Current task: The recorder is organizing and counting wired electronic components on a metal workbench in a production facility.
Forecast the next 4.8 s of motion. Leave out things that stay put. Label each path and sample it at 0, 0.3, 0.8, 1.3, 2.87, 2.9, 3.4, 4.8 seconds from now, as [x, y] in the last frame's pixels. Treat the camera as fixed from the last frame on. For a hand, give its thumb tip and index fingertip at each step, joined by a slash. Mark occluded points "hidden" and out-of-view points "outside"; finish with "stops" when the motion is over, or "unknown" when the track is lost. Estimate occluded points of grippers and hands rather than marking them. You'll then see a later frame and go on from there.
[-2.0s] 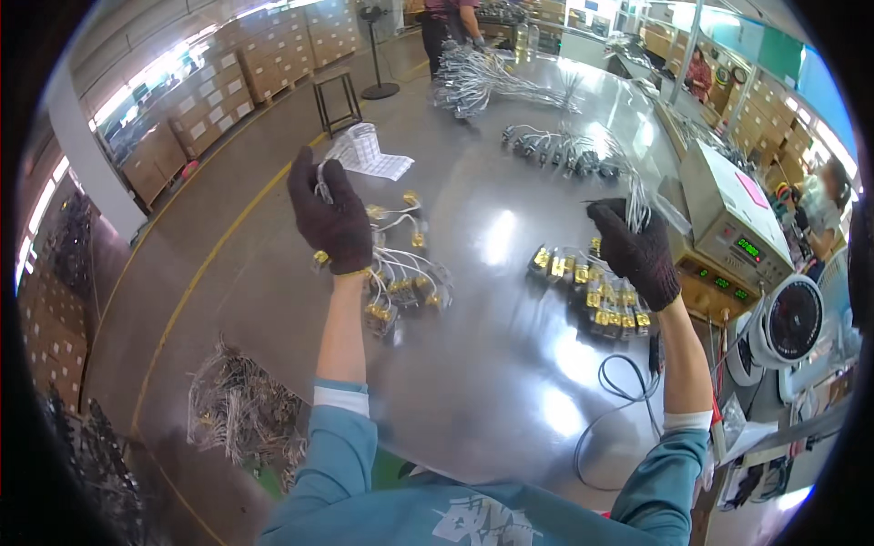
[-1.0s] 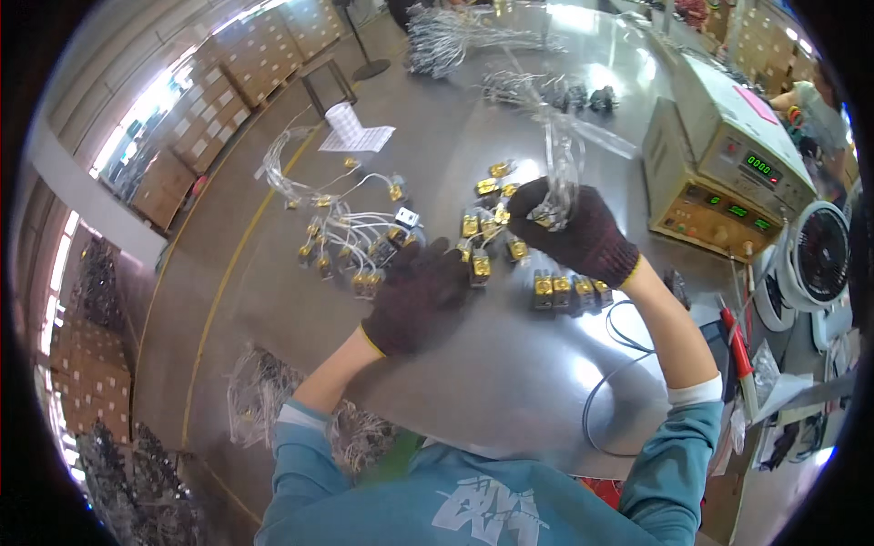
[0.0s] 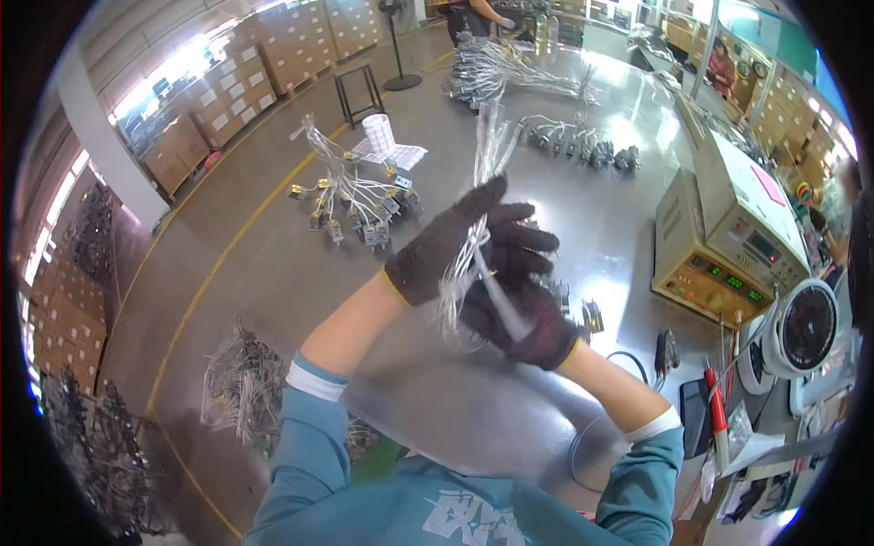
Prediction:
large bundle of wired thermostats: [471, 273] [479, 306] [495, 277] [499, 277] [539, 284] [540, 285] [555, 281] [540, 283]
left hand: [506, 195]/[544, 210] [530, 297]/[574, 244] [453, 363]/[477, 359] [440, 299]/[450, 284] [475, 215]/[483, 206] [477, 214]/[483, 205] [481, 214]/[492, 206] [482, 211]/[491, 203]
right hand: [476, 311]/[469, 284] [463, 327]/[448, 279] [463, 320]/[452, 308] [456, 312]/[448, 305] [545, 365]/[557, 325] [549, 366]/[555, 329] [617, 323]/[625, 297] [614, 324]/[625, 290]

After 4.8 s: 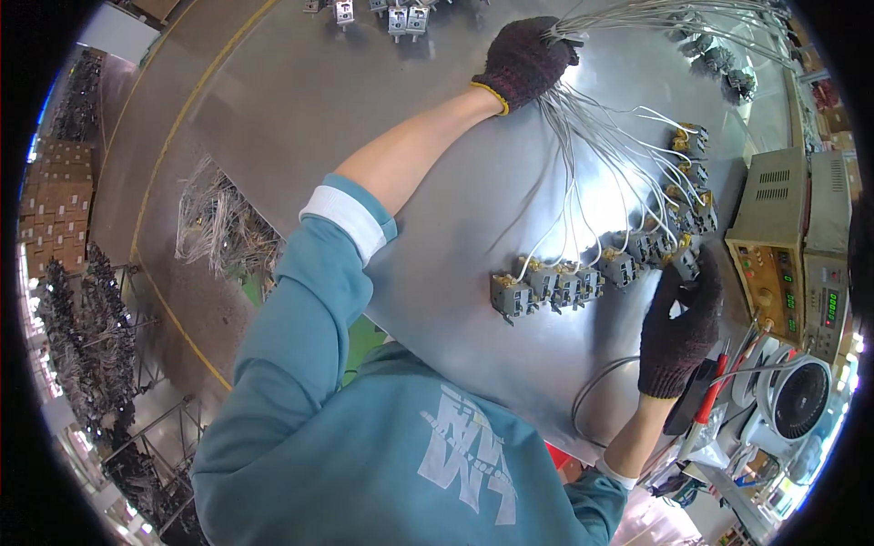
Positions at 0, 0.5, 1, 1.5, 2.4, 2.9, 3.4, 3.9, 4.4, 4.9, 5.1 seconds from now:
large bundle of wired thermostats: [608, 171] [596, 172] [567, 176] [568, 176] [563, 172] [553, 180] [549, 176] [556, 182] [553, 186] [540, 190] [541, 186]
left hand: [555, 46]/[569, 41] [557, 47]/[572, 46] [559, 41]/[571, 38] [557, 43]/[570, 43] [559, 44]/[569, 39] [562, 46]/[573, 51] [560, 52]/[573, 51] [567, 58]/[583, 60] [563, 59]/[574, 59] [554, 66]/[567, 60] [558, 60]/[570, 56]
right hand: [672, 272]/[703, 246] [648, 278]/[663, 248] [598, 306]/[616, 262] [667, 282]/[679, 249] [595, 268]/[611, 249] [678, 298]/[706, 258] [691, 291]/[719, 249] [695, 226]/[713, 195] [703, 238]/[709, 214] [677, 191]/[677, 173] [671, 201]/[674, 194]

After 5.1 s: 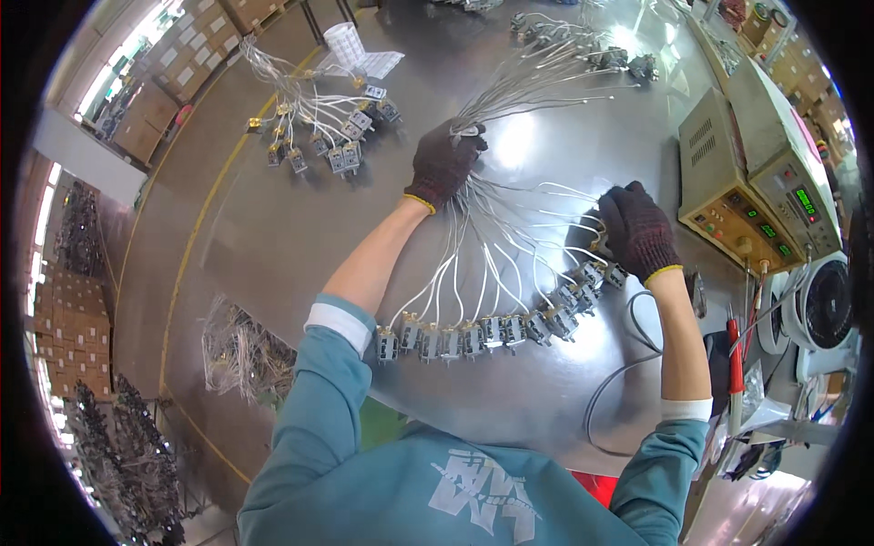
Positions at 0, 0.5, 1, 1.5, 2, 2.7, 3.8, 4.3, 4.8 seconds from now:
large bundle of wired thermostats: [492, 248] [490, 262] [494, 263] [509, 253] [501, 265] [502, 272] [505, 276] [503, 275] [508, 281]
black test probe with cable: [696, 293] [696, 293] [696, 293] [696, 293] [696, 293] hidden [690, 293] [702, 287] [673, 297]
left hand: [469, 140]/[479, 132] [458, 165]/[449, 133] [477, 252]/[513, 232] [508, 223]/[544, 208] [508, 233]/[541, 233] [516, 238]/[545, 240] [504, 240]/[546, 236] stops
right hand: [605, 209]/[608, 202] [604, 218]/[603, 193] [590, 214]/[587, 190] [598, 218]/[592, 200] [591, 254]/[591, 237] [663, 290]/[671, 267] [686, 297]/[700, 296] [694, 295]/[703, 278] [668, 305]/[670, 291]

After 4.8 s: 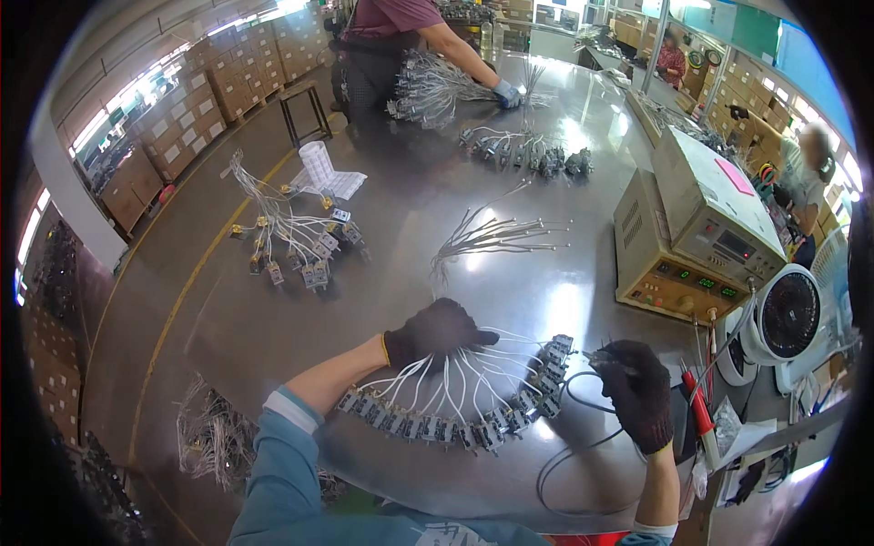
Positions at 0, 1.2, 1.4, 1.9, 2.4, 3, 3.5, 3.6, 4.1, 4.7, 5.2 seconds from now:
black test probe with cable: [609, 360] [588, 332] [587, 333] [585, 345] [587, 363] [579, 379] [589, 394] [583, 395] [584, 396] [576, 379] [561, 383]
left hand: [463, 340]/[495, 332] [465, 325]/[501, 329] [465, 327]/[501, 327] [465, 327]/[499, 325] [463, 327]/[499, 325] [456, 327]/[498, 321] [470, 320]/[502, 319] [471, 320]/[502, 319] [465, 323]/[499, 318] [466, 332]/[500, 316] [458, 328]/[495, 319]
right hand: [605, 368]/[606, 357] [588, 347]/[581, 329] [589, 346]/[580, 330] [582, 353]/[575, 336] [582, 368]/[579, 351] [577, 384]/[574, 365] [585, 402]/[584, 382] [584, 402]/[583, 383] [587, 401]/[582, 382] [577, 388]/[574, 371] [563, 395]/[555, 379]

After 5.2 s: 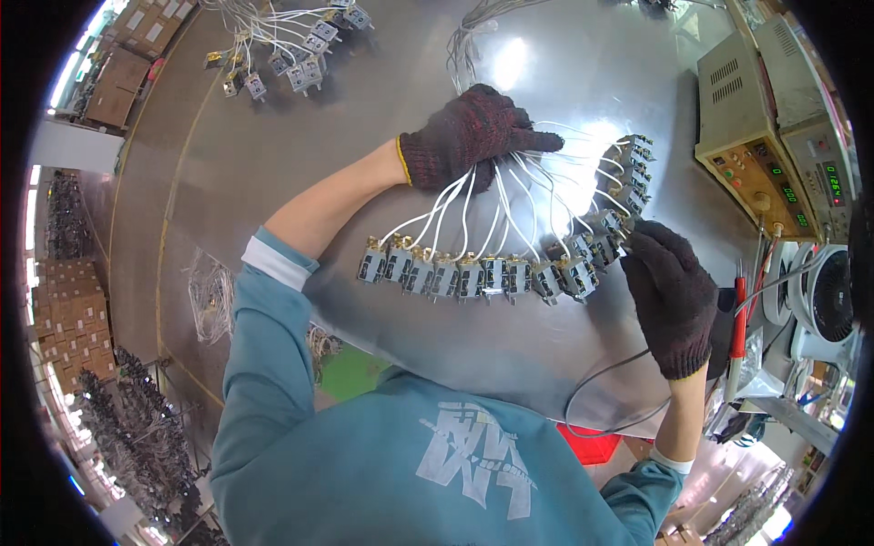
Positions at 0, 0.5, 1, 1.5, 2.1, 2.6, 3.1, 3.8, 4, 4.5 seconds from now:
large bundle of wired thermostats: [508, 198] [506, 195] [514, 193] [524, 190] [532, 180] [530, 178] [537, 171] stops
black test probe with cable: [639, 250] [622, 264] [609, 257] [624, 285] [640, 268] [605, 261] [606, 260] [592, 258] [590, 255] [580, 274]
left hand: [507, 142]/[559, 140] [505, 144]/[553, 139] [496, 153]/[552, 132] [492, 157]/[551, 129] [497, 157]/[543, 117] [491, 165]/[536, 113] [498, 159]/[536, 103] [506, 159]/[540, 101] [504, 159]/[537, 101] [509, 153]/[541, 100]
right hand: [637, 266]/[636, 243] [625, 286]/[624, 262] [614, 274]/[609, 253] [624, 299]/[628, 276] [630, 285]/[635, 263] [612, 288]/[608, 270] [606, 275]/[607, 254] [598, 272]/[598, 249] [598, 274]/[592, 251] [579, 295]/[581, 270]

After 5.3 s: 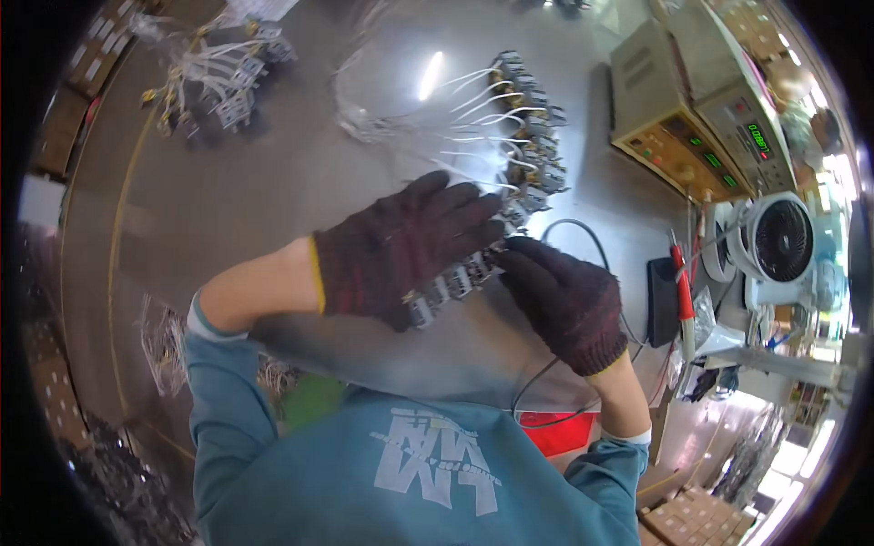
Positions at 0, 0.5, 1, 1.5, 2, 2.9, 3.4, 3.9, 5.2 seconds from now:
large bundle of wired thermostats: [464, 157] [476, 159] [483, 162] [485, 160] [483, 158] [472, 163] [484, 160] [474, 170] [491, 217]
black test probe with cable: [508, 254] [555, 274] [538, 260] [534, 270] [516, 283] [492, 304] [518, 307] [491, 305] hidden
left hand: [416, 314]/[501, 234] [465, 301]/[519, 222] [471, 275]/[518, 217] [481, 259]/[524, 215] [482, 285]/[524, 212] [467, 299]/[507, 221] [489, 285]/[527, 214] [474, 297]/[515, 224] [481, 122]/[469, 127]
right hand: [523, 286]/[514, 260] [551, 279]/[548, 258] [545, 279]/[539, 260] [540, 288]/[532, 271] [528, 305]/[518, 284] [499, 337]/[491, 316] [523, 323]/[516, 304] [512, 343]/[492, 317] [496, 205]/[498, 133]

